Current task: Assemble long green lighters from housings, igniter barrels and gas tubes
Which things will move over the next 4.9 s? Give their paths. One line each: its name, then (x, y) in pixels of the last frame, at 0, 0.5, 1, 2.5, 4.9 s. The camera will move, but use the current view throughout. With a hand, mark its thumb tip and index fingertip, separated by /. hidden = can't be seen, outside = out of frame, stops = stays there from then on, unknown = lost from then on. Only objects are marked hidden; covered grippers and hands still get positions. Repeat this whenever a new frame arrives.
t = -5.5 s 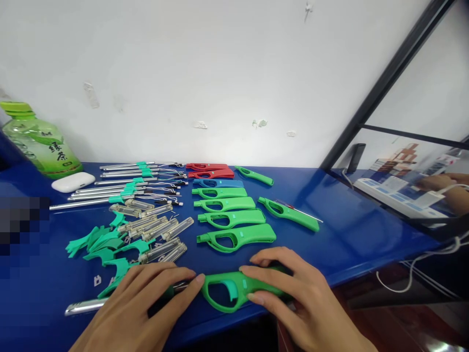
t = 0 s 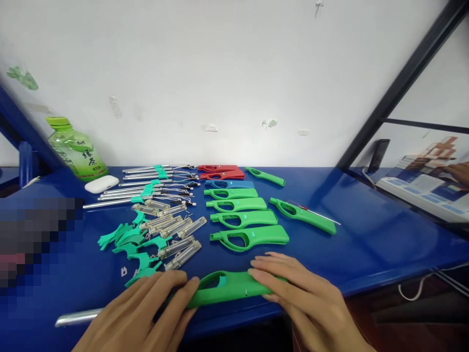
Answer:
long green lighter with metal barrel: (205, 290) (194, 289) stops
screwdriver with purple and red handle: (306, 209) (306, 209) (306, 209) (306, 209) (387, 278)
right hand: (280, 285)/(251, 277) (282, 275)/(262, 270) (279, 273)/(263, 269) (348, 211)/(338, 205) (382, 288)/(412, 296)

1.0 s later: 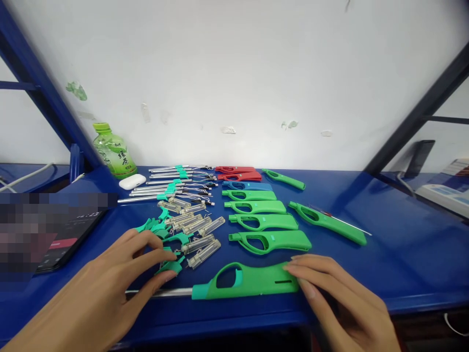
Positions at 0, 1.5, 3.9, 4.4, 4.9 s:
screwdriver with purple and red handle: (331, 216) (331, 216) (440, 299) (462, 300) (447, 292)
left hand: (171, 263)/(175, 259) (202, 212)/(199, 205) (311, 243)/(291, 255) (312, 240)/(293, 264) (318, 242)/(299, 267)
right hand: (302, 280)/(285, 273) (380, 220)/(368, 213) (432, 310)/outside (445, 294)/outside (438, 281)/outside

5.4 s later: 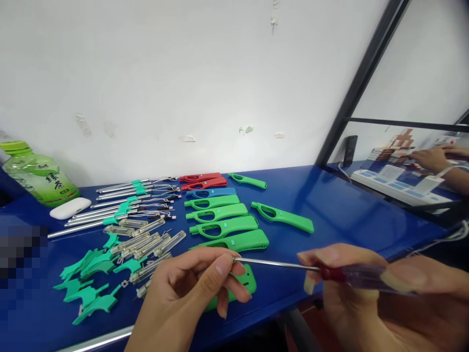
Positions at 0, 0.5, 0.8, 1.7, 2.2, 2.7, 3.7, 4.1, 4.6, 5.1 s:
long green lighter with metal barrel: (208, 299) (208, 299) (208, 299) (175, 307) (173, 309) (168, 311) (164, 314) stops
screwdriver with purple and red handle: (331, 274) (339, 265) (312, 258) (264, 240) (259, 242) (255, 243) (258, 256) (258, 243) (259, 247) (260, 251)
tiny metal screw: (237, 259) (250, 274) hidden hidden hidden hidden hidden hidden hidden hidden
left hand: (243, 247)/(243, 273) (240, 272)/(255, 283) (239, 271)/(257, 273) (239, 269)/(252, 272) (242, 282)/(253, 266) (236, 296)/(247, 271) (232, 299)/(246, 272) (231, 305)/(244, 275) (232, 303)/(245, 273) (233, 301)/(246, 271)
right hand: (328, 259)/(382, 288) (344, 251)/(389, 257) (315, 249)/(360, 231) (262, 240)/(253, 217) (252, 250)/(247, 216) (242, 246)/(237, 221) (258, 246)/(244, 234) (262, 232)/(241, 223) (251, 245)/(243, 228) (256, 246)/(247, 226)

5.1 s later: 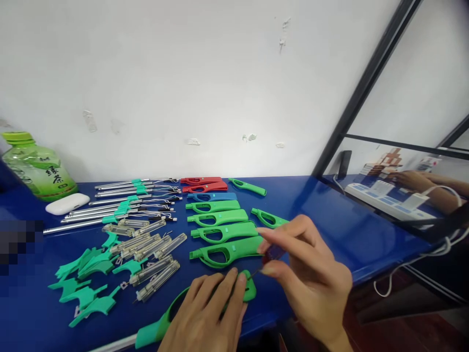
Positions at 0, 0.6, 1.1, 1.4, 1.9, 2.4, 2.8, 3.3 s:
right hand: (265, 251)/(260, 231) (264, 248)/(259, 226) (254, 259)/(259, 233) (261, 253)/(259, 238) (258, 251)/(256, 232) (257, 247)/(248, 235) (256, 253)/(248, 237) (262, 251)/(248, 239)

